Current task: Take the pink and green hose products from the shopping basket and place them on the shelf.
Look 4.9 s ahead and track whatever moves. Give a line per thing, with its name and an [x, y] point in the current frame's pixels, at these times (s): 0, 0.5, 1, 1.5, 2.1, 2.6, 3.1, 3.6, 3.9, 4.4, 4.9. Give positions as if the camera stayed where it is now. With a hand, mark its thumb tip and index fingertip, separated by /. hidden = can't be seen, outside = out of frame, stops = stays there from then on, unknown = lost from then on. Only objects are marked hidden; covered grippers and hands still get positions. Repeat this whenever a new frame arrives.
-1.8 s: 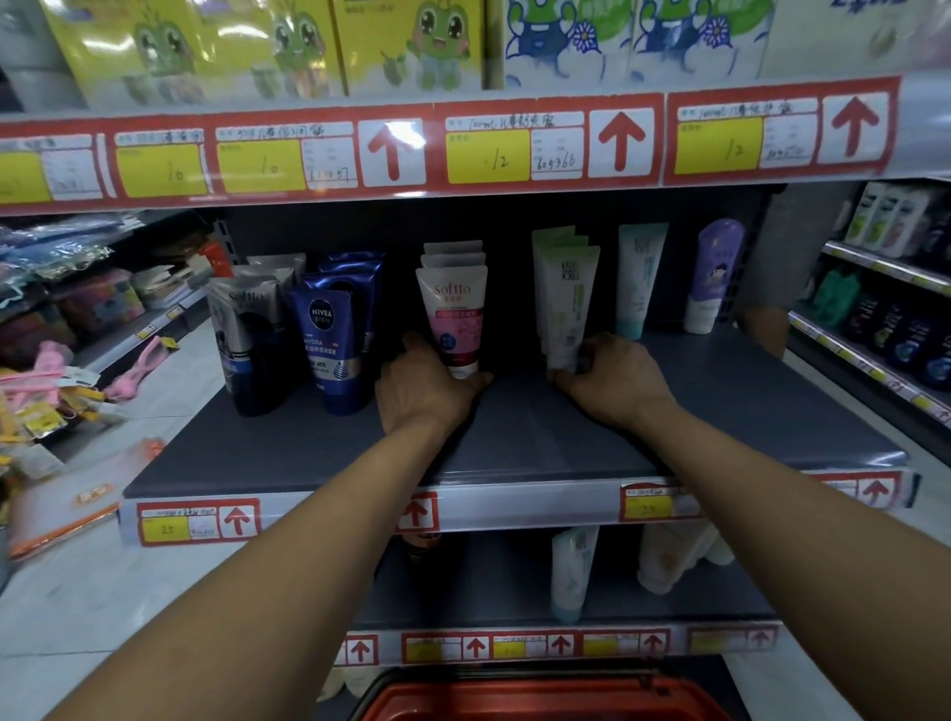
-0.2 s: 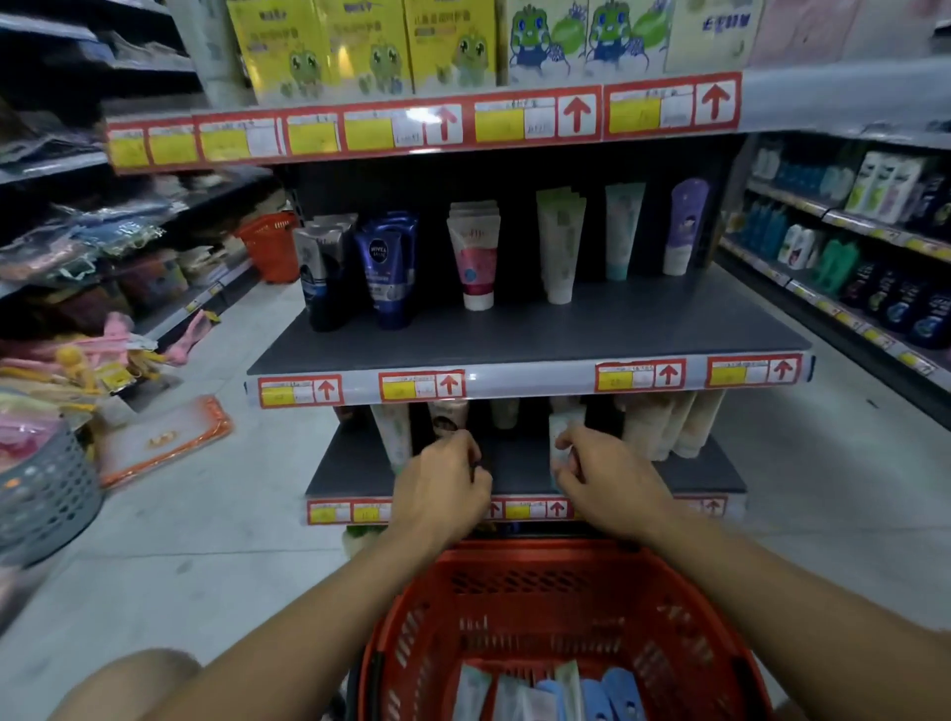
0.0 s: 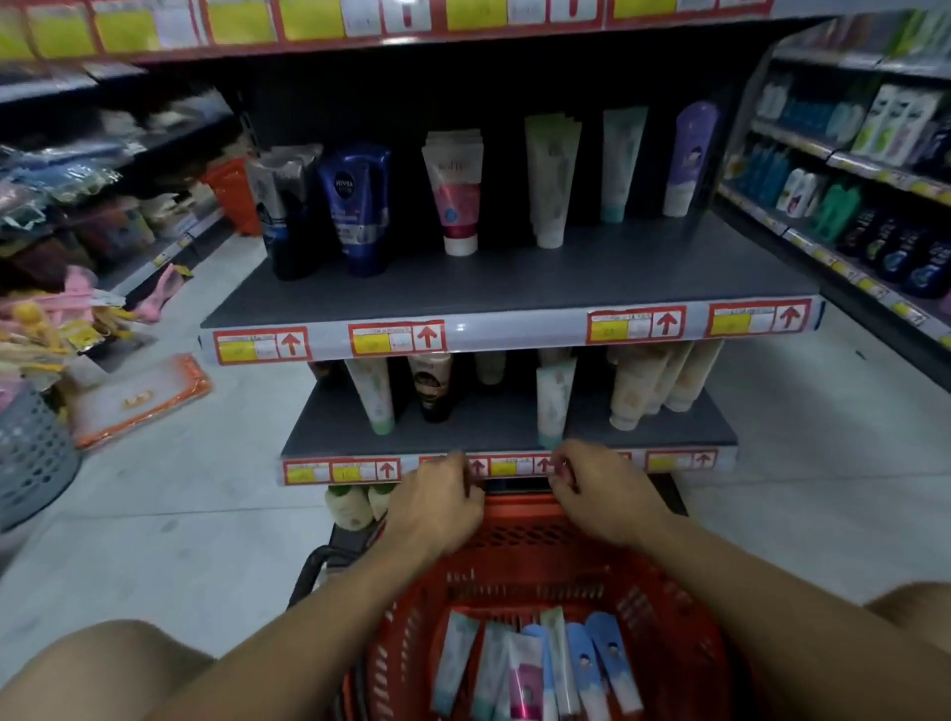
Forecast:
pink and white Softto tube: [525, 676] [525, 676] [525, 676] [525, 650] [504, 593] [482, 571] [475, 550] [481, 506] [485, 468] [483, 389] [468, 221]
green and white tube: [559, 659] [559, 659] [559, 659] [549, 637] [555, 603] [548, 578] [555, 552] [566, 512] [572, 475] [579, 409] [598, 213]
left hand: [477, 479]/[467, 470] [500, 601]/[491, 587] [540, 664]/[500, 650] [541, 682]/[505, 652] [527, 624]/[495, 610] [500, 602]/[474, 586] [498, 601]/[468, 566] [505, 558]/[475, 517] [517, 514]/[477, 473] [522, 438]/[473, 393] [506, 279]/[459, 238]
right hand: [550, 472]/[558, 467] [578, 598]/[584, 598] [561, 639]/[559, 621] [553, 643]/[564, 635] [553, 622]/[569, 606] [544, 611]/[559, 590] [549, 607]/[562, 565] [557, 560]/[568, 503] [561, 521]/[579, 472] [565, 461]/[583, 411] [567, 284]/[601, 238]

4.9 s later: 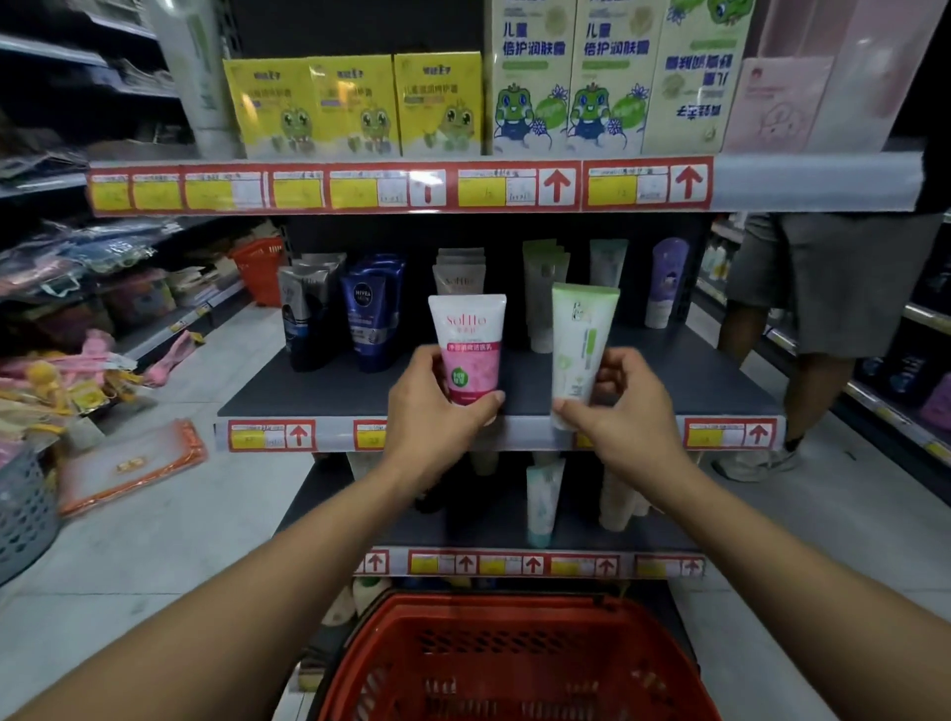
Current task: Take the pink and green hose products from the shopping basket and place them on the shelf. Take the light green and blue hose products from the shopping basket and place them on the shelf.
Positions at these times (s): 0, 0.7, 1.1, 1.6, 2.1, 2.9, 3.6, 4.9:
pink and white Softto tube: [468, 348] [465, 323] stops
green and white tube: [578, 349] [558, 315] [552, 315] stops
left hand: [499, 395]/[460, 357] [485, 363]/[452, 325] [487, 357]/[450, 332] [482, 353]/[448, 335] [480, 348]/[444, 332] [457, 350]/[433, 330] [471, 428]/[479, 391] outside
right hand: [553, 402]/[583, 364] [533, 365]/[564, 342] [528, 365]/[550, 344] [530, 360]/[550, 350] [531, 358]/[553, 351] [568, 362]/[580, 353] [578, 427]/[574, 414] outside

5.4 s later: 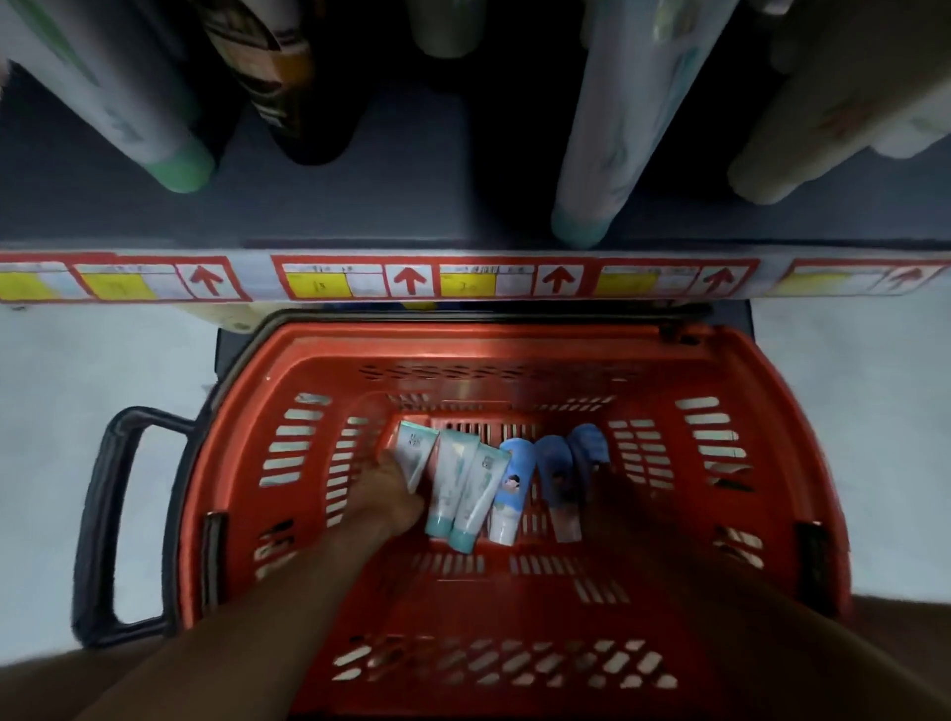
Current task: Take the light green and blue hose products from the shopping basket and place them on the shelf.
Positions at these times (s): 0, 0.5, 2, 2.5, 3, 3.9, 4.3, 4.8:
blue cartoon tube: [591, 474] [584, 453] outside hidden hidden hidden hidden hidden
left hand: [421, 491]/[379, 454] [425, 494]/[392, 470] outside unknown

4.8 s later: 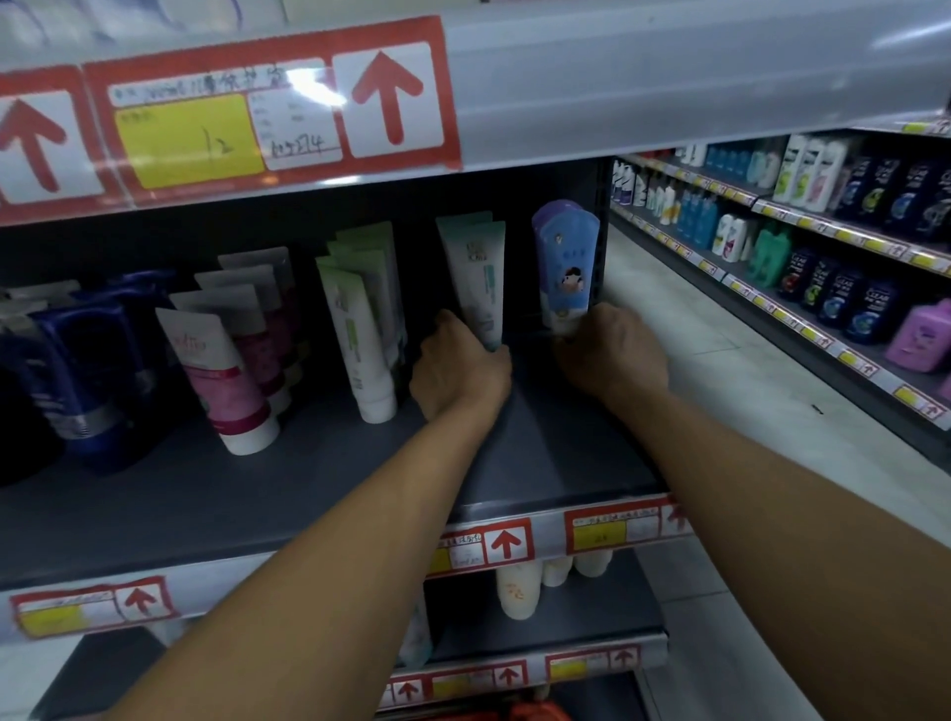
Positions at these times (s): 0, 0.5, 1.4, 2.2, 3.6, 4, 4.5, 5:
left hand: [503, 346]/[459, 334] [509, 349]/[447, 324] [450, 455]/[437, 393] outside/[256, 710] outside outside outside outside
right hand: [554, 340]/[590, 324] [554, 340]/[590, 326] [546, 437]/[561, 427] outside unknown

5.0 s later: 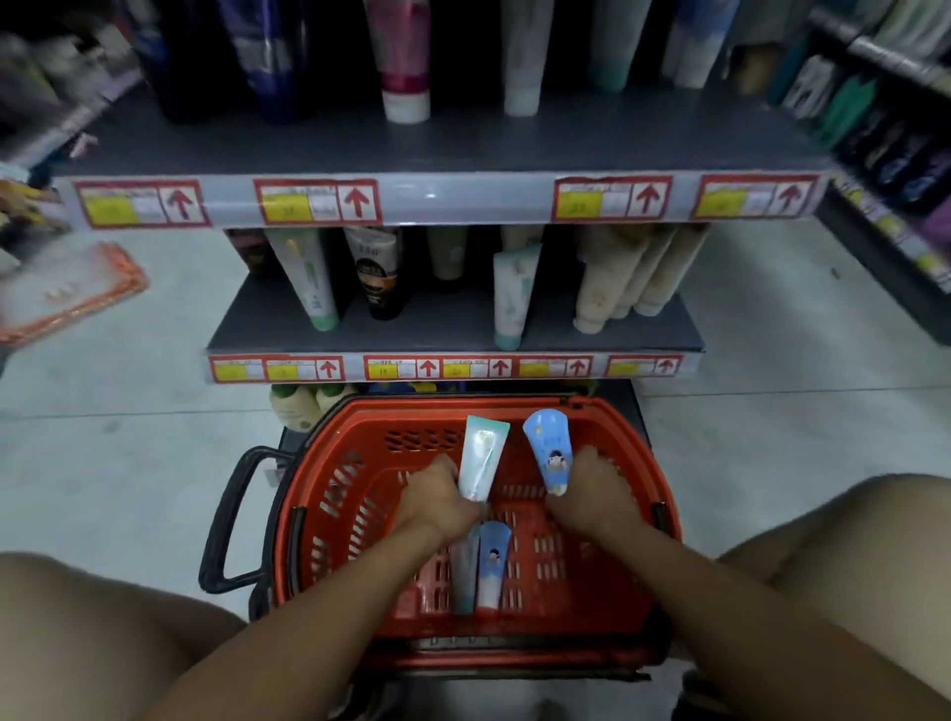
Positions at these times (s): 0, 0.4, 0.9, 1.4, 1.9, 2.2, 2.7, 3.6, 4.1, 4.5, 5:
light green tube with teal cap: [480, 459] [531, 371] [665, 205] [695, 19] [659, 42] [648, 33] [639, 18] [633, 13] [631, 13] [632, 16] [629, 25]
blue cartoon tube: [550, 450] [609, 364] [728, 197] [805, 34] [761, 63] [743, 50] [720, 26] [718, 25] [717, 25] [717, 29] [721, 18]
left hand: [493, 508]/[460, 484] [550, 428]/[510, 402] [693, 277]/[636, 241] [722, 88]/[662, 55] [683, 106]/[633, 70] [662, 104]/[620, 75] [653, 86]/[606, 55] [647, 75]/[602, 59] [647, 74]/[599, 59] [653, 84]/[597, 50] [652, 83]/[604, 44]
right hand: [550, 495]/[578, 472] [600, 419]/[628, 401] [682, 261]/[737, 235] [757, 98]/[826, 58] [720, 128]/[780, 96] [707, 117]/[732, 124] [691, 88]/[722, 97] [692, 89]/[725, 87] [692, 88]/[726, 84] [688, 87]/[731, 82] [715, 69]/[737, 80]

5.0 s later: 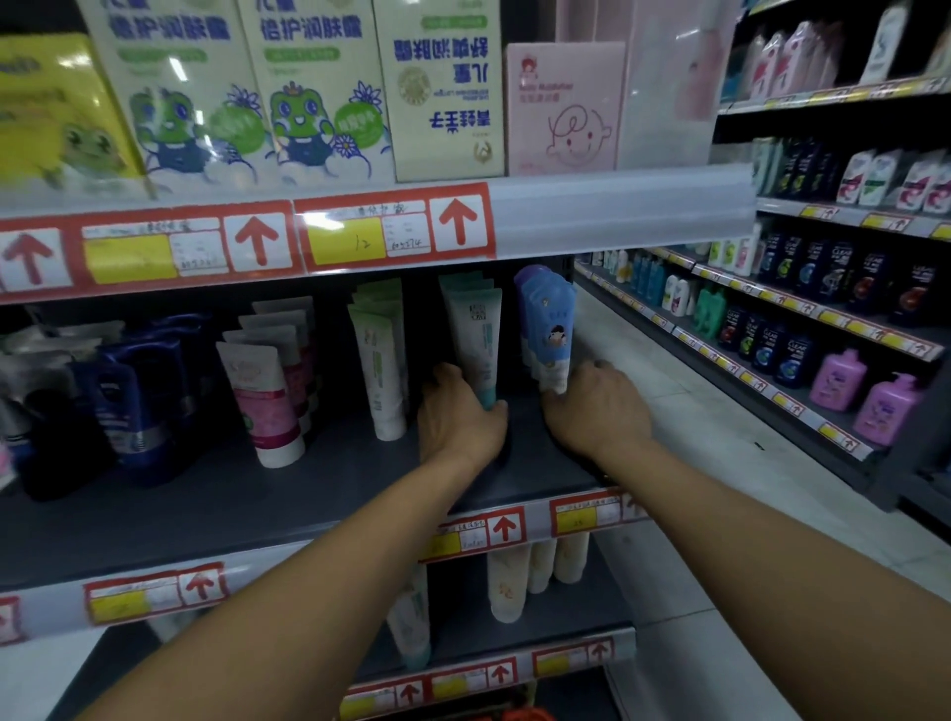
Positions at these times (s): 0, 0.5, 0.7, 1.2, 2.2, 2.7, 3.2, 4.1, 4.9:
left hand: [500, 400]/[456, 371] [458, 432]/[438, 402] [402, 460]/[388, 426] [231, 542]/[229, 515] outside outside outside outside outside
right hand: [549, 385]/[574, 383] [521, 431]/[545, 440] [477, 456]/[505, 455] [336, 539]/[372, 525] outside unknown

